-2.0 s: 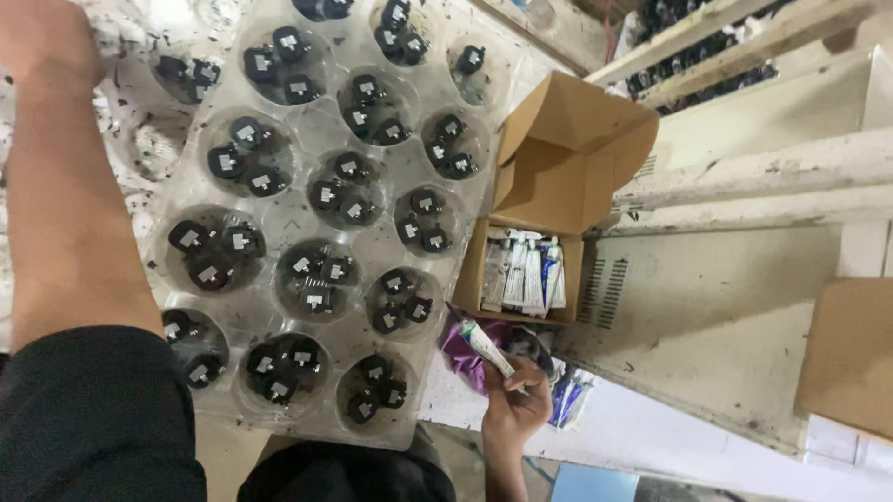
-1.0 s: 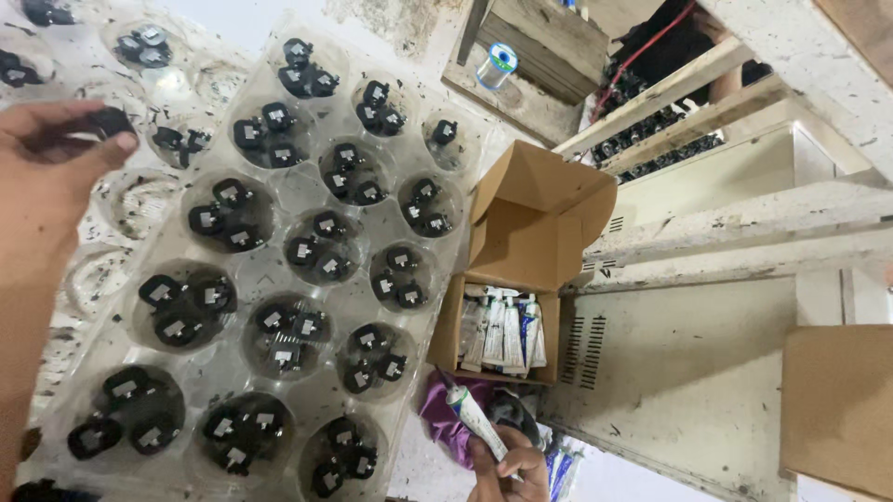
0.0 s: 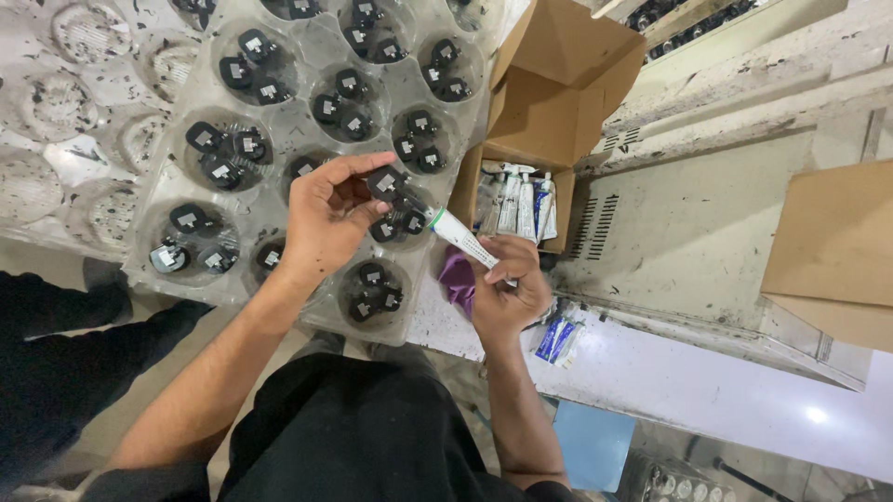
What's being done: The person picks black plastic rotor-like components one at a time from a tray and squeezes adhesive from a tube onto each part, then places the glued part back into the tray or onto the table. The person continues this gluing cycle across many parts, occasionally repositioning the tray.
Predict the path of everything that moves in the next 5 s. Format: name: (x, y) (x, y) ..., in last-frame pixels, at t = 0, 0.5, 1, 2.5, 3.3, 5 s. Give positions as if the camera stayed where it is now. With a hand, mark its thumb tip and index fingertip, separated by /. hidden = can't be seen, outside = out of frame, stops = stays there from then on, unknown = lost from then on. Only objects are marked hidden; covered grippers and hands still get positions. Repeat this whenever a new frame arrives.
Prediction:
white and blue adhesive tube: (465, 241) (453, 238) (451, 238) (450, 241) (491, 251) (493, 241)
black plastic rotor part: (386, 183) (388, 179) (382, 178) (386, 206) (388, 171) (474, 27)
left hand: (384, 208)/(390, 160) (387, 201)/(391, 154) (380, 201)/(384, 154) (376, 213)/(395, 192) (386, 187)/(389, 158) unknown
right hand: (470, 250)/(493, 275) (471, 251)/(483, 275) (471, 249)/(480, 275) (470, 254)/(482, 285) (501, 265)/(516, 294) (496, 259)/(513, 278)

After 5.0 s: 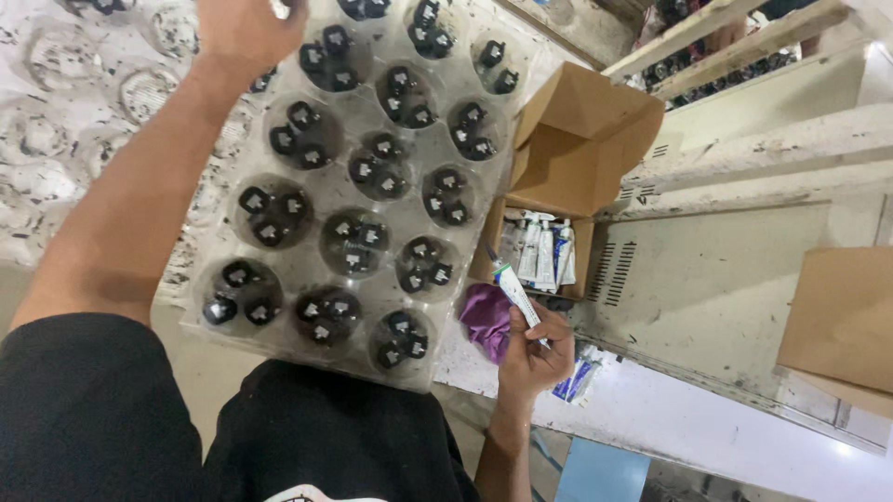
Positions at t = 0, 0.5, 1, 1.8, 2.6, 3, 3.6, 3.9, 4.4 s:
white and blue adhesive tube: (515, 293) (456, 281) (462, 286) (409, 259) (404, 282) (403, 286) (407, 283) (416, 287) (418, 290)
black plastic rotor part: hidden (235, 65) (217, 26) (271, 183) (309, 197) (316, 202) (316, 201) (332, 223) (335, 235)
right hand: (517, 310)/(533, 330) (457, 302)/(472, 322) (459, 306)/(473, 327) (411, 274)/(436, 306) (420, 303)/(426, 335) (421, 304)/(425, 343) (426, 304)/(429, 340) (424, 300)/(436, 347) (437, 305)/(441, 348)

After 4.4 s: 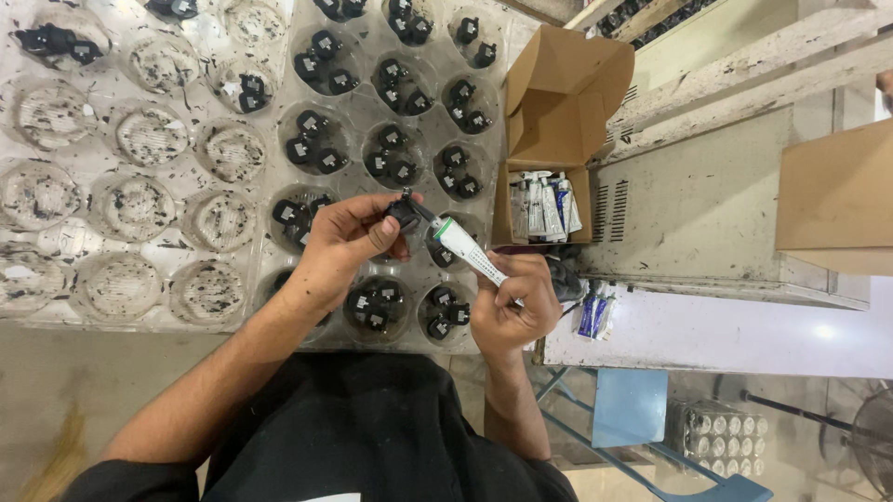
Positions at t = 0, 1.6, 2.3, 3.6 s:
white and blue adhesive tube: (469, 251) (586, 291) (587, 283) (502, 221)
black plastic rotor part: (402, 213) hidden hidden (462, 44)
left hand: (394, 223)/(408, 200) (464, 49)/(460, 29) (446, 42)/(447, 27) (57, 264)/outside
right hand: (487, 261)/(503, 294) (586, 301)/(604, 319) (588, 294)/(606, 312) (512, 235)/(525, 237)

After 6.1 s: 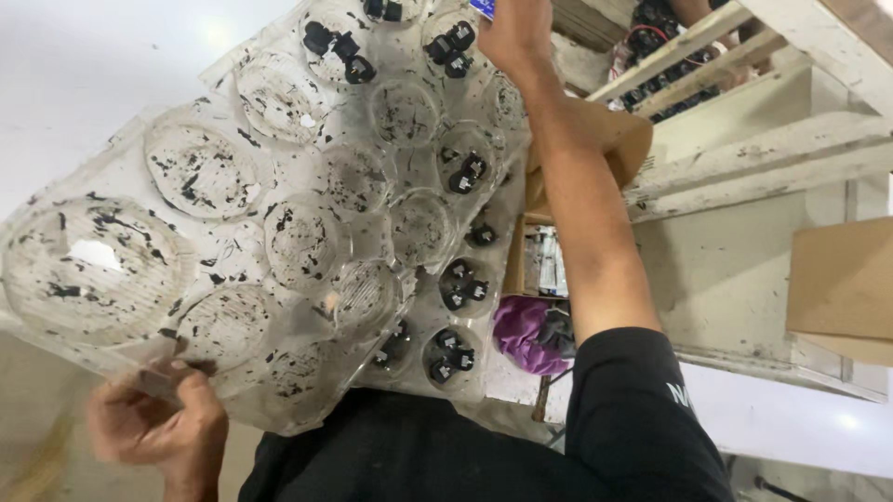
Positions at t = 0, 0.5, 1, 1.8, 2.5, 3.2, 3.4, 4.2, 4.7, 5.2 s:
white and blue adhesive tube: (484, 7) hidden hidden (588, 350) (611, 317) (566, 253) (567, 258) (555, 264) (547, 268) (543, 270)
stained clear plastic tray: (349, 181) (400, 200) (412, 194) (425, 199) stops
black plastic rotor part: hidden hidden hidden hidden (526, 205) (500, 187) (499, 190) (495, 204) (483, 209) (477, 215)
left hand: (178, 374)/(141, 374) (322, 379)/(307, 382) (353, 395)/(336, 426) (503, 161)/(489, 142) (521, 220)/(526, 170) (491, 206)/(503, 166) (485, 207)/(503, 167) (487, 224)/(500, 184) (479, 229)/(486, 191) (474, 229)/(477, 199)

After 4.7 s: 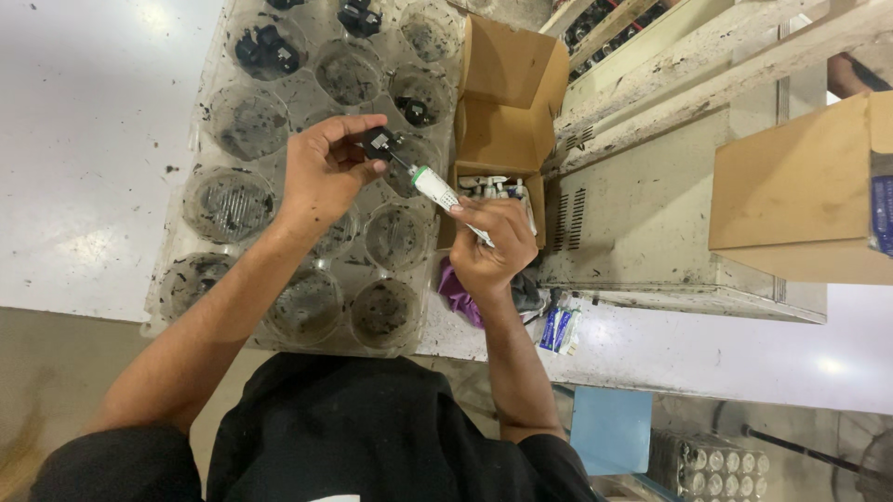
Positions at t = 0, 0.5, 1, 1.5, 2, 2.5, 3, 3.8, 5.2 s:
white and blue adhesive tube: (446, 198) (442, 201) (451, 206) (452, 212) (508, 229) (533, 253) (537, 253) (503, 217) (490, 223)
black plastic rotor part: (378, 142) (379, 152) (389, 174) (388, 179) (393, 90) (411, 83) stops
black plastic rotor part: (413, 110) (413, 110) (413, 110) (413, 110) (413, 110) (413, 110) (416, 123) (424, 151) (427, 161)
left hand: (382, 168)/(383, 124) (381, 169)/(382, 137) (382, 182)/(395, 168) (381, 182)/(400, 171) (396, 104)/(386, 72) (394, 83)/(400, 74) (424, 123)/(399, 100) (434, 176)/(429, 130) (427, 186)/(434, 140)
right hand: (467, 212)/(459, 210) (458, 209)/(456, 210) (465, 215)/(467, 219) (462, 221)/(466, 224) (507, 235)/(525, 236) (530, 262)/(549, 263) (537, 261)/(554, 262) (502, 235)/(533, 245) (506, 234)/(515, 256)

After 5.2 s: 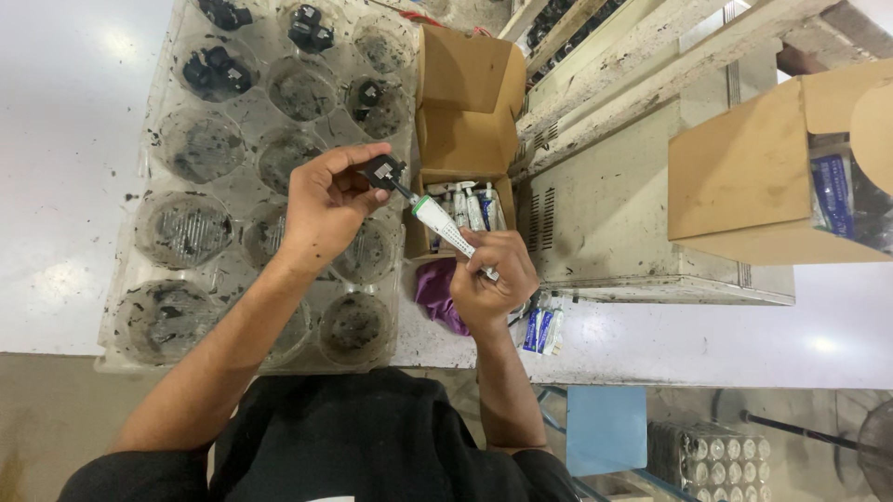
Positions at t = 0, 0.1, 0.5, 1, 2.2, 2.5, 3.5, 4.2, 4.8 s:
white and blue adhesive tube: (448, 230) (448, 230) (448, 231) (463, 227) (485, 230) (500, 246) (469, 274) (389, 192) (328, 175)
black plastic rotor part: (382, 172) (383, 172) (382, 171) (393, 184) (384, 147) (383, 114) (389, 121) stops
black plastic rotor part: hidden hidden hidden hidden hidden hidden hidden (285, 77) (249, 112)
left hand: (384, 196)/(386, 150) (384, 196)/(386, 150) (384, 196)/(385, 154) (391, 195)/(397, 169) (386, 164)/(379, 134) (377, 130)/(381, 101) (333, 21)/(302, 3) (288, 100)/(288, 51) (256, 142)/(252, 90)
right hand: (465, 240)/(474, 262) (465, 239)/(475, 264) (467, 243)/(477, 266) (468, 235)/(486, 262) (487, 238)/(510, 263) (500, 254)/(520, 278) (468, 283)/(482, 303) (387, 213)/(420, 225) (337, 187)/(361, 213)

